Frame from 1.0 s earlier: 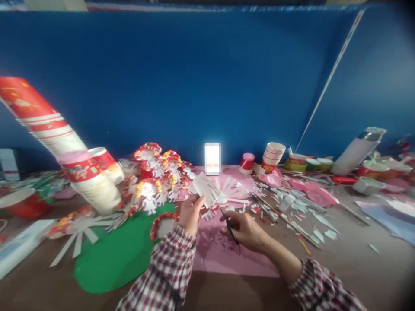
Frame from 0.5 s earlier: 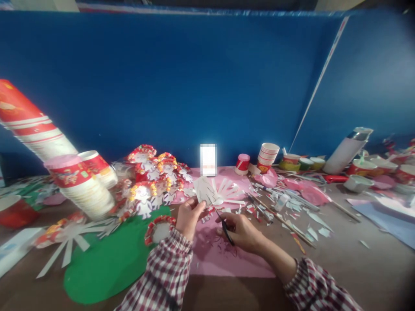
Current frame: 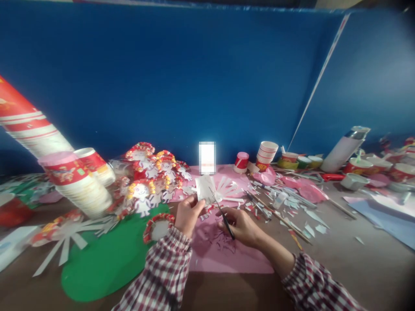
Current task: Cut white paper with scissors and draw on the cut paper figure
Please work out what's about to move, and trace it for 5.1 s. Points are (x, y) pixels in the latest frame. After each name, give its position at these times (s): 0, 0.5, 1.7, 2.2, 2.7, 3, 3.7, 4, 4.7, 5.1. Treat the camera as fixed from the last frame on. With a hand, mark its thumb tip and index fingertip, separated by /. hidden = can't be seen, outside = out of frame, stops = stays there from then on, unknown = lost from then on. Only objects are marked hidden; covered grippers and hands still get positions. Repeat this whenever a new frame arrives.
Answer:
right hand: (218, 225)/(217, 218) (219, 223)/(217, 218) (220, 224)/(219, 223) (219, 224)/(219, 225) stops

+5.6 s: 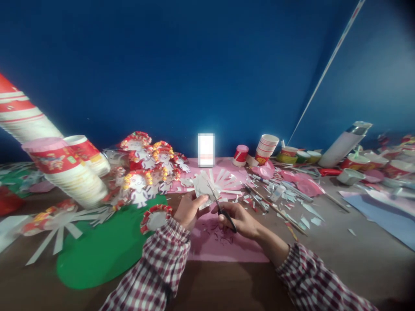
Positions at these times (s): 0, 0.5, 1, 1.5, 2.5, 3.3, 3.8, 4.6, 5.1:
white paper piece: (204, 188) (204, 189) (205, 189) (203, 190) (203, 191) (203, 194) stops

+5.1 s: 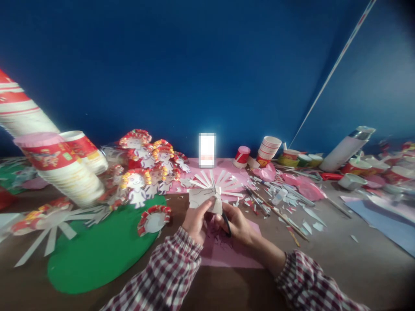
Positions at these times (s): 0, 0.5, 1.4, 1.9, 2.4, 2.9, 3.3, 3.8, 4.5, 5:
white paper piece: (205, 199) (205, 199) (194, 184) (203, 186) (206, 188) stops
left hand: (216, 198)/(214, 197) (214, 198)/(213, 197) (202, 192)/(198, 192) (210, 196)/(207, 193) (212, 197)/(209, 196) stops
right hand: (217, 220)/(211, 215) (215, 220)/(212, 216) (217, 223)/(216, 216) (217, 223)/(214, 217) (217, 223)/(214, 216) (218, 222)/(216, 219) (218, 222)/(215, 218) (218, 222)/(217, 218) (218, 222)/(220, 221) (218, 222)/(221, 223)

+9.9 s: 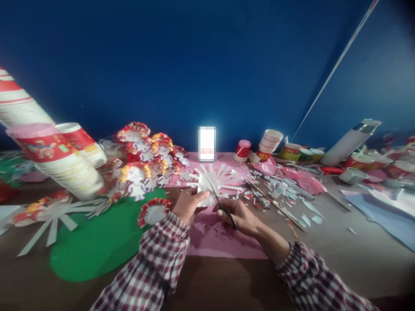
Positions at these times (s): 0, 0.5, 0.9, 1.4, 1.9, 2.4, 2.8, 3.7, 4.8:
right hand: (217, 215)/(217, 216) (218, 213)/(216, 214) (218, 214)/(218, 217) (217, 215)/(217, 216) (219, 213)/(221, 216) (218, 213)/(216, 216) (217, 215)/(216, 217) (215, 215)/(217, 217) (215, 215)/(226, 217)

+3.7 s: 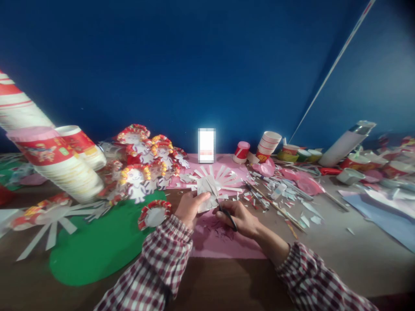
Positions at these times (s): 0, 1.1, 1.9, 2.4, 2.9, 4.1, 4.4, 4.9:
white paper piece: (207, 194) (209, 195) (209, 197) (209, 198) (210, 199) stops
right hand: (216, 216)/(218, 219) (216, 216)/(227, 218) (218, 216)/(225, 218) stops

